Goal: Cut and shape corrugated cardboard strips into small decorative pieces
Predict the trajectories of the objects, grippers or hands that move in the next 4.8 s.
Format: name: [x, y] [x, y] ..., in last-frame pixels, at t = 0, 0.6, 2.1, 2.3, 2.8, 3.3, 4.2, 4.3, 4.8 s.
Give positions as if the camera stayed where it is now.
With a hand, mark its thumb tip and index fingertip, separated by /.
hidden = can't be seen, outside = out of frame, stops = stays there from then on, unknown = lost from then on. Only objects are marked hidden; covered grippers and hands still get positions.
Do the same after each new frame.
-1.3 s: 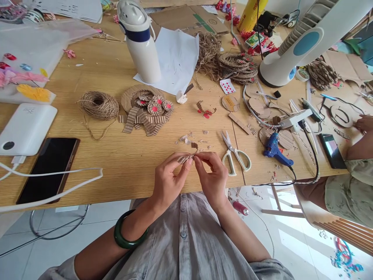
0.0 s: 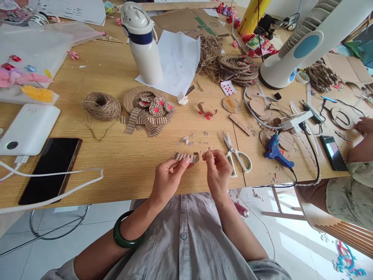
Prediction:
left hand: [189, 159]/[192, 163] [189, 161]/[190, 163] [184, 158]/[185, 160] [183, 157]/[186, 160] [195, 164]/[195, 165] [192, 160]/[192, 164] [192, 164]/[193, 168] [192, 163]/[192, 169] [183, 155]/[184, 162]
right hand: [206, 153]/[203, 155] [192, 162]/[192, 164] [195, 158]/[192, 154] [192, 161]/[191, 163] [199, 163]/[200, 159] [200, 164]/[197, 163] [199, 160]/[198, 166] [204, 156]/[202, 163] [195, 162]/[197, 166]

